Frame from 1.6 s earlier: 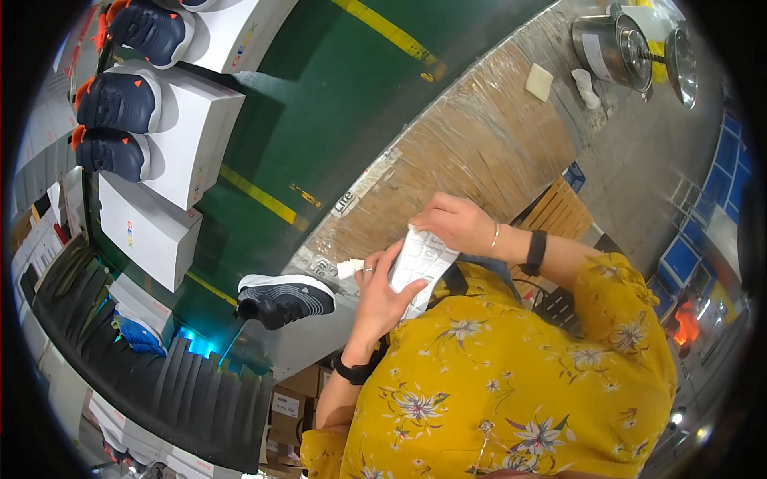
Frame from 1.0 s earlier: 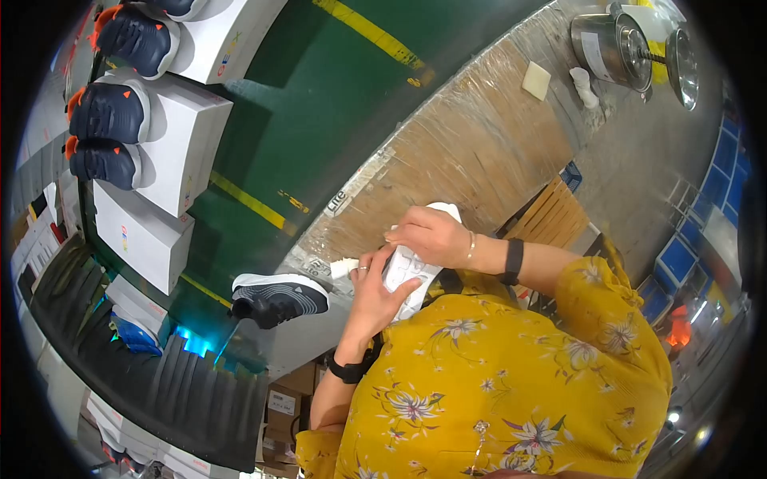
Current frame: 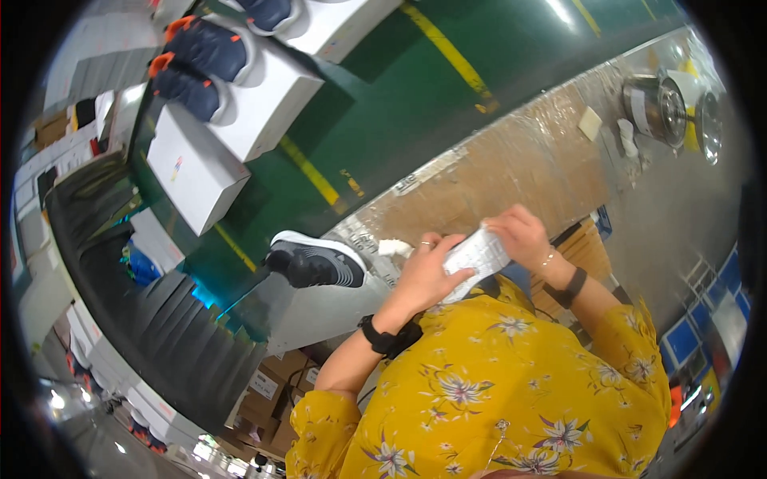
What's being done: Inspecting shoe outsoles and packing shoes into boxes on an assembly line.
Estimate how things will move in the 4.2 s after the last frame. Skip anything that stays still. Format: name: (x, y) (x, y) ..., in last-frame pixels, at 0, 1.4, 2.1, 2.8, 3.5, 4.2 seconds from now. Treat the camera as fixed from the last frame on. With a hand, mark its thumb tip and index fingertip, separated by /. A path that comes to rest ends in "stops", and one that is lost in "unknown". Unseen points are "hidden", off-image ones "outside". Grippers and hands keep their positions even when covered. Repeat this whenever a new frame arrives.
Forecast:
black sneaker with white sole: (475, 261) (316, 251) (320, 254) (167, 167) (154, 193) (154, 193)
black sneaker with white sole: (316, 262) (304, 276) (294, 278) (221, 253) (150, 224) (150, 224)
pair of navy and orange sneakers: (201, 67) (201, 67) (201, 67) (201, 67) (190, 108) (330, 247)
small white rag: (485, 225) (547, 197) stops
left hand: (471, 276)/(461, 238) (306, 297)/(276, 285) (307, 277)/(290, 263) (144, 166)/(138, 155) (186, 101)/(173, 102) (331, 278)/(328, 258)
right hand: (495, 226)/(492, 222) (335, 267)/(328, 244) (352, 254)/(349, 248) (351, 234)/(349, 229) (366, 222)/(366, 217) (383, 225)/(383, 210)

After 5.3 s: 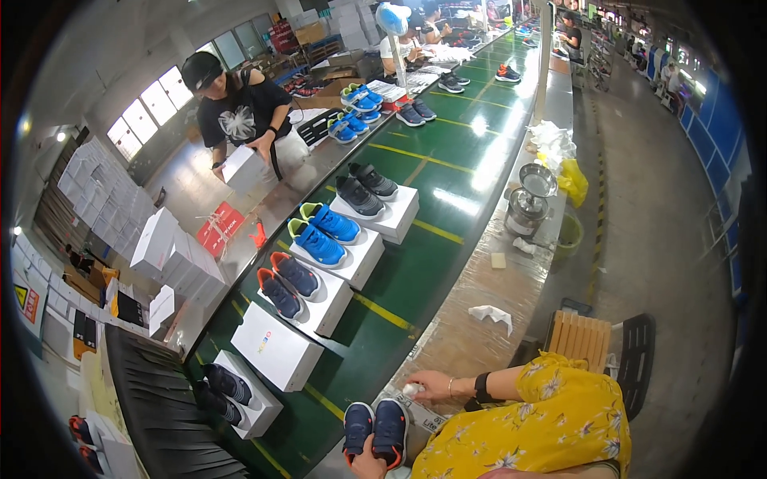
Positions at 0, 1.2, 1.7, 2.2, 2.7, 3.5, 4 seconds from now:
pair of navy and orange sneakers: (375, 433) (411, 433) (416, 429) (421, 426) stops
rolled white cloth wad: (412, 390) (391, 413) (407, 444) (381, 432) (355, 416) (390, 383) (401, 368)
left hand: (382, 456)/(373, 436) (428, 443)/(423, 433) (412, 439)/(414, 425) (405, 446)/(406, 430) (405, 440)/(405, 426) (403, 440)/(405, 425) (406, 431)/(410, 417)
right hand: (412, 398)/(406, 384) (406, 423)/(397, 415) (415, 435)/(402, 435) (399, 429)/(384, 434) (377, 419)/(364, 423) (403, 391)/(397, 387) (413, 378)/(409, 372)

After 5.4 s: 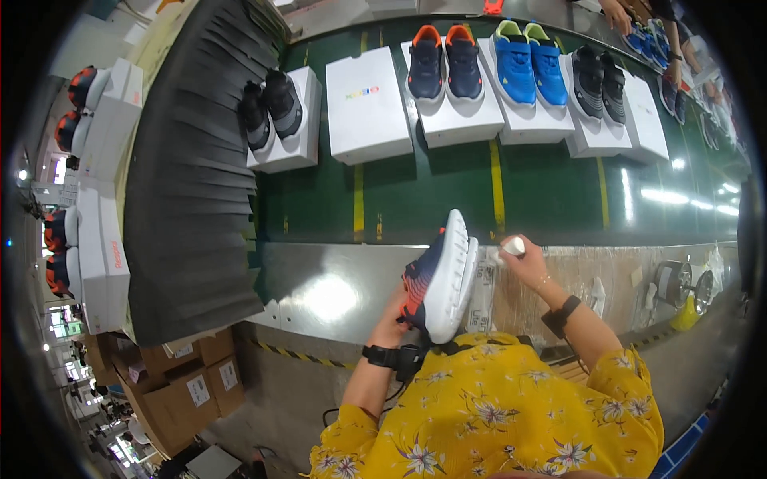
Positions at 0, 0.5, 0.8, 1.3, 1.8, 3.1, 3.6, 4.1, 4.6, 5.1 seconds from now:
pair of navy and orange sneakers: (441, 279) (360, 134) (363, 104) (352, 106) stops
pair of navy and orange sneakers: (445, 65) (445, 65) (445, 65) (419, 68) (466, 213) (471, 281) (468, 287) (470, 292) (468, 299) (466, 301)
rolled white cloth wad: (512, 248) (505, 267) (506, 269) (503, 263) (511, 262) (529, 254) (482, 308) (507, 292) (497, 275) (494, 240)
left hand: (411, 288)/(419, 271) (331, 121)/(368, 96) (344, 66)/(368, 52) (467, 69)/(444, 47) (440, 252)/(459, 241) (428, 290)/(452, 273) (423, 296)/(449, 283) (426, 299)/(450, 285) (424, 304)/(450, 292) (424, 305)/(450, 295)
right hand: (500, 255)/(503, 247) (498, 268)/(498, 266) (498, 271)/(499, 269) (499, 267)/(500, 264) (502, 267)/(505, 266) (522, 252)/(521, 255) (480, 309)/(476, 298) (497, 299)/(494, 286) (488, 284)/(484, 272) (484, 250)/(482, 238)

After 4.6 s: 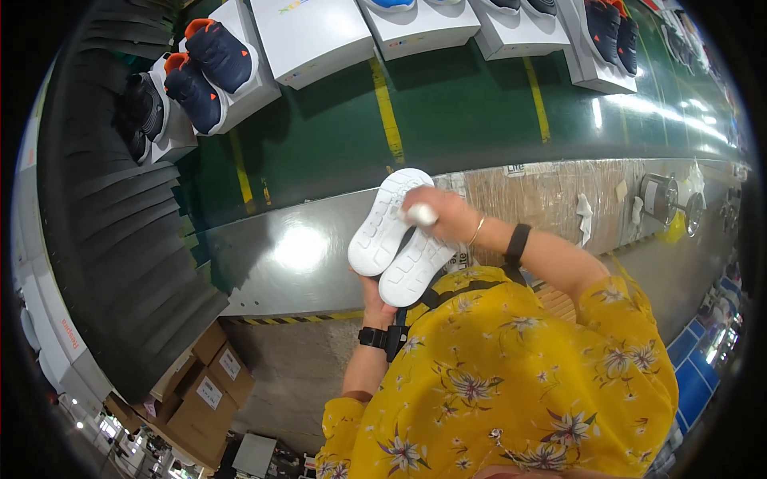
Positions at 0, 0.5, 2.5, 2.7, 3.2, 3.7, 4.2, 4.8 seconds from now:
pair of navy and orange sneakers: (404, 241) (404, 243) (249, 33) stops
pair of bright blue and lime sneakers: (401, 4) (401, 4) (401, 4) outside (391, 3) (378, 197) (371, 189) (407, 198)
rolled white cloth wad: (419, 216) (407, 175) (452, 181) (451, 185) (448, 176) (441, 159) (447, 153) (465, 155)
left hand: (350, 262)/(379, 239) (350, 262)/(382, 241) outside outside (412, 35)/outside (375, 255)/(391, 247) (412, 243)/(399, 218) (392, 245)/(395, 208)
right hand: (412, 227)/(402, 215) (400, 186)/(393, 173) (454, 176)/(456, 171) (455, 181)/(458, 175) (457, 176)/(459, 170) (452, 164)/(451, 160) (456, 160)/(456, 159) (470, 158)/(471, 160)

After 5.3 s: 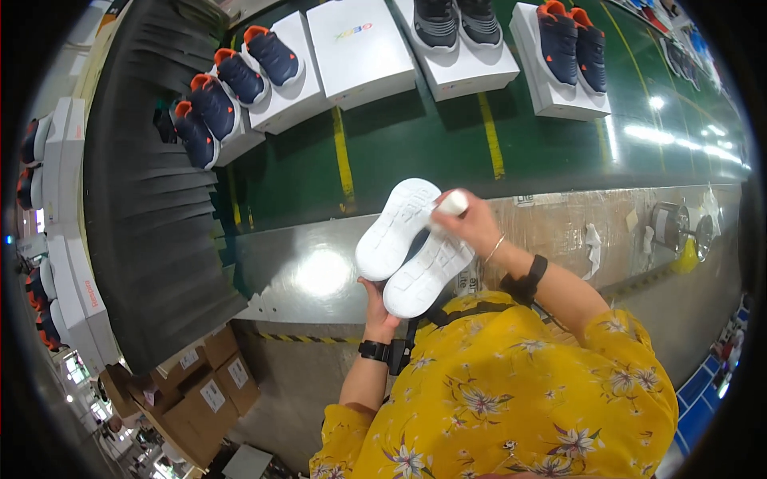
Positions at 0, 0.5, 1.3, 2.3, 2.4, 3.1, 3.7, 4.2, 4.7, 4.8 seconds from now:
pair of bright blue and lime sneakers: (413, 250) (421, 247) (429, 240) (432, 238) (434, 238) (434, 238) (434, 239) (434, 239) (436, 272) (435, 273)
rolled white cloth wad: (451, 206) (443, 239) (433, 308) (515, 235) (521, 235) (539, 235) stops
small white rag: (593, 249) (593, 249) (593, 249) (593, 249) (593, 249) (596, 229) (439, 298) (443, 300) (464, 318) (462, 316)
left hand: (357, 276)/(384, 256) (361, 273)/(393, 253) (376, 260)/(409, 243) (385, 258)/(414, 237) (384, 258)/(412, 237) unknown
right hand: (432, 221)/(435, 211) (430, 253)/(430, 238) (437, 305)/(418, 298) (498, 250)/(502, 237) (505, 247)/(510, 235) (593, 233)/(599, 227) (448, 295)/(440, 285) (453, 299)/(444, 292) (471, 319)/(458, 317) (470, 313)/(458, 309)

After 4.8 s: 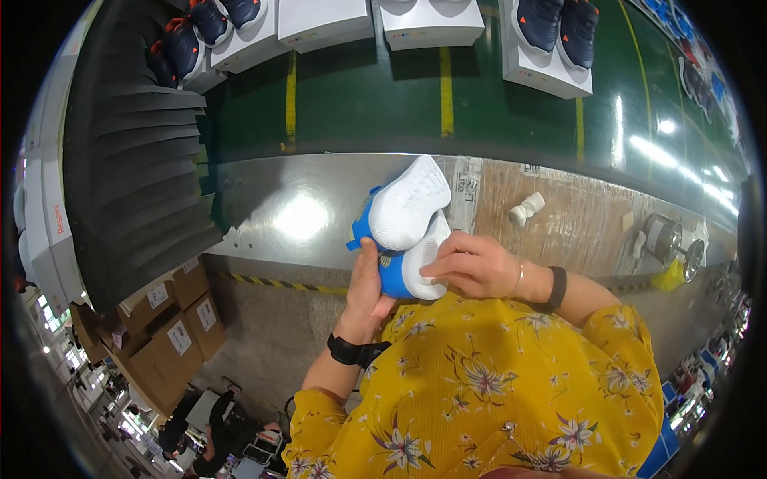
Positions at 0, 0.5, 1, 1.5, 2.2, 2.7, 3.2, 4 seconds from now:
small white rag: (429, 280) (424, 281) (418, 281) (417, 297) (375, 311) (393, 304) (387, 298) (382, 294)
left hand: (361, 235)/(391, 222) (357, 243)/(388, 225) (350, 250)/(386, 233) (356, 261)/(389, 244) (361, 249)/(399, 231) stops
right hand: (439, 278)/(426, 272) (431, 277)/(424, 270) (423, 285)/(419, 275) (430, 296)/(425, 288) (416, 285)/(413, 279) (426, 284)/(419, 277) (431, 281)/(413, 275) (413, 283)/(410, 277)

